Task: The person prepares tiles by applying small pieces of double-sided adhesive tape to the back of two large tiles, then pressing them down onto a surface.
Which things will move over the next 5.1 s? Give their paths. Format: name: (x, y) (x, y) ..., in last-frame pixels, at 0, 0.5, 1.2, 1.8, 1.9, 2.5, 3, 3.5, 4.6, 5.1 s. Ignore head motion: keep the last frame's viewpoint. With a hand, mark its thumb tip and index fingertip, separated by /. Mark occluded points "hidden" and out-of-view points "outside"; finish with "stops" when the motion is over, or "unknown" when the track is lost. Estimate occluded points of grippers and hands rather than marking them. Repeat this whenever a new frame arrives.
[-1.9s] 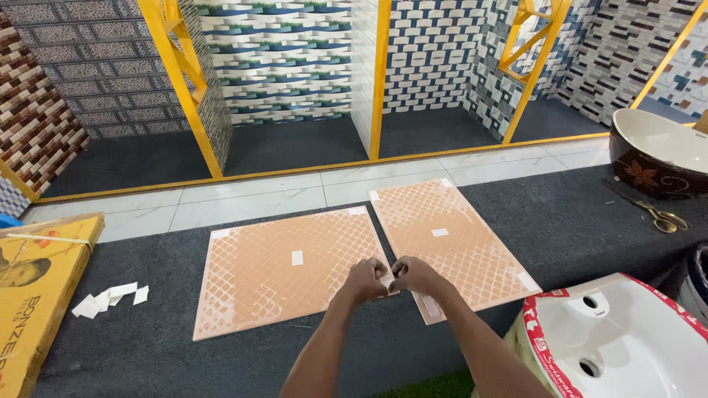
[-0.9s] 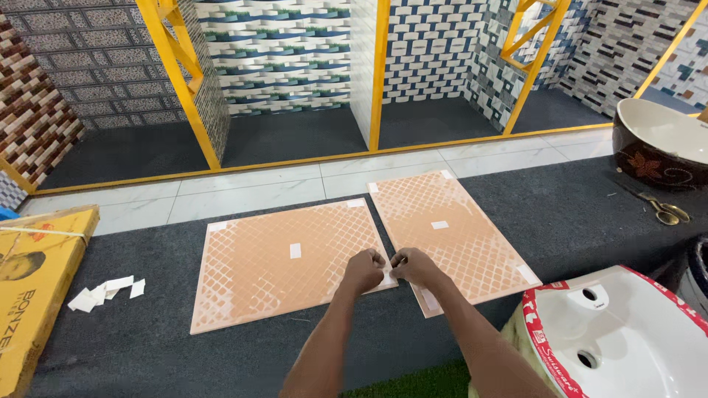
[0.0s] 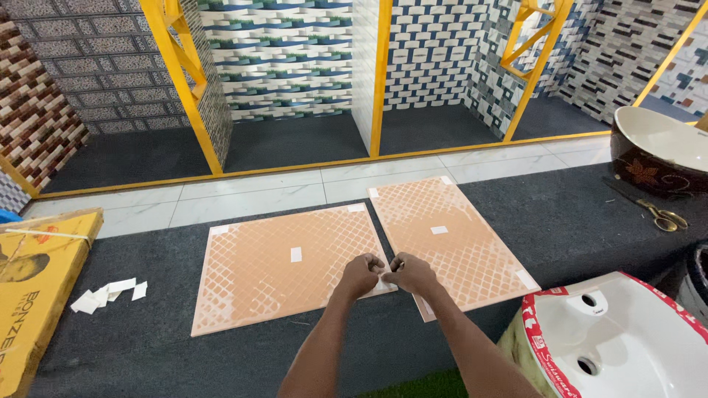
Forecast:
left hand: (375, 275)/(384, 270) (378, 286)/(383, 271) (376, 274)/(383, 271) (388, 279)/(382, 272) (389, 278)/(384, 271) (379, 276)/(385, 271) (377, 271)/(384, 270) (384, 279)/(384, 271) (376, 282)/(383, 271) (373, 278)/(384, 272)

